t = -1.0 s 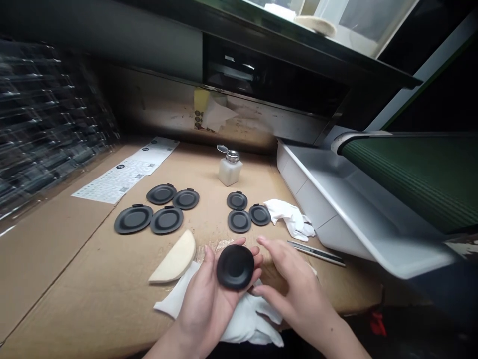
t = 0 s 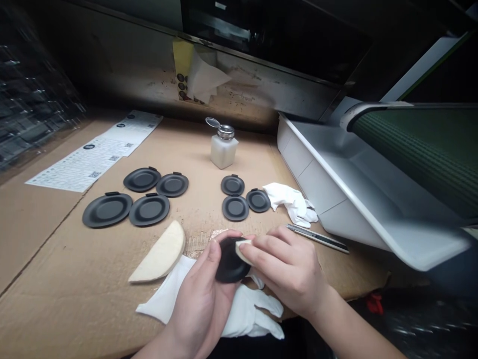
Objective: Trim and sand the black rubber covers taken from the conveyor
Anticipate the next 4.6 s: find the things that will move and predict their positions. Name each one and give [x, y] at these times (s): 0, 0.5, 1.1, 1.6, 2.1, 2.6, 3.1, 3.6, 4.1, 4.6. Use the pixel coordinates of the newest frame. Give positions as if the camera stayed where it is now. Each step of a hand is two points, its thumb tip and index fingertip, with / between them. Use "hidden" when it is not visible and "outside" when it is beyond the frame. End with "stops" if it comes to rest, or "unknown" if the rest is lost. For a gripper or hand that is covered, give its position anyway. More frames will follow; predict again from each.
black rubber cover: [232, 259] [235, 259] [232, 258] [230, 267] [236, 263] [235, 257] [228, 269] [239, 268] [239, 265] [231, 260]
notched half-round sanding pad: [244, 250] [260, 244] [226, 283] [230, 243] [279, 254] [227, 272] [221, 232] [245, 255] [293, 241] [276, 239]
left hand: [217, 240]/[237, 233] [218, 240]/[236, 234] [217, 240]/[239, 235] [212, 239]/[239, 235] [215, 238]/[242, 232] [214, 238]/[242, 238] [217, 241]/[240, 232] [222, 240]/[248, 236] [218, 241]/[246, 234] [208, 241]/[236, 232]
right hand: [253, 258]/[243, 248] [264, 251]/[254, 244] [244, 292]/[231, 287] [236, 258]/[225, 250] [277, 267]/[270, 257] [239, 284]/[231, 270] [236, 244]/[231, 232] [263, 260]/[251, 259] [298, 249]/[294, 240] [286, 253]/[276, 243]

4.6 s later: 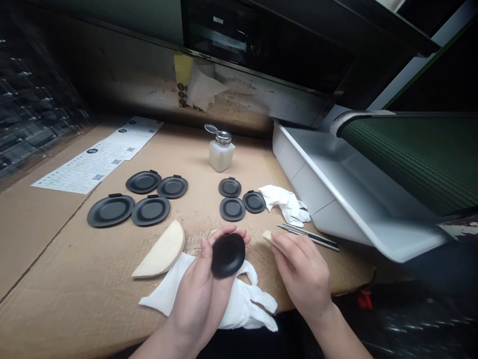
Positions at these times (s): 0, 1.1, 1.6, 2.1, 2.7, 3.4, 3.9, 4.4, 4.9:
black rubber cover: [228, 255] [229, 254] [233, 256] [230, 255] [225, 256] [225, 256] [229, 260] [228, 258] [233, 264]
notched half-round sanding pad: [270, 237] [275, 244] [274, 222] [287, 247] stops
white cloth glove used as a rag: [285, 203] [285, 203] [285, 203] [268, 193] [258, 150] [237, 121] [291, 225] [247, 248] [306, 220]
right hand: [279, 249]/[270, 239] [271, 255]/[261, 246] [281, 239]/[271, 227] [276, 201]/[274, 208] [254, 127]/[254, 132] [246, 103]/[246, 105] [292, 240]/[293, 246] [244, 261]/[240, 268] [297, 223]/[298, 224]

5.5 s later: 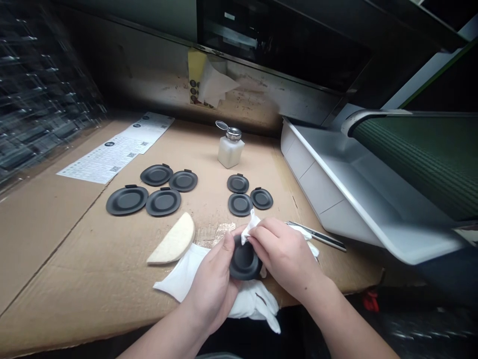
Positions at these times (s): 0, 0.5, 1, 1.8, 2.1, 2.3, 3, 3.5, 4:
black rubber cover: [244, 258] [242, 255] [240, 247] [233, 244] [231, 243] [231, 242] [233, 243] [236, 244] [249, 270]
white cloth glove used as a rag: [252, 227] [360, 156] [298, 203] stops
metal utility knife: [320, 237] [320, 237] [300, 224] [241, 236] [232, 237] [233, 237] [234, 242] [286, 222] hidden
left hand: [235, 230]/[252, 223] [230, 230]/[249, 228] [223, 228]/[240, 219] [220, 231]/[234, 218] [220, 230]/[231, 217] [219, 231]/[231, 218] [220, 230]/[232, 218] [221, 229]/[237, 221] [230, 238]/[265, 247]
right hand: [255, 235]/[255, 246] [354, 150]/[351, 149] [300, 215]/[294, 215] [255, 251]/[247, 232] [248, 253]/[241, 233] [248, 252]/[240, 233] [249, 254]/[239, 236] [288, 229]/[282, 217] [286, 212]/[279, 200]

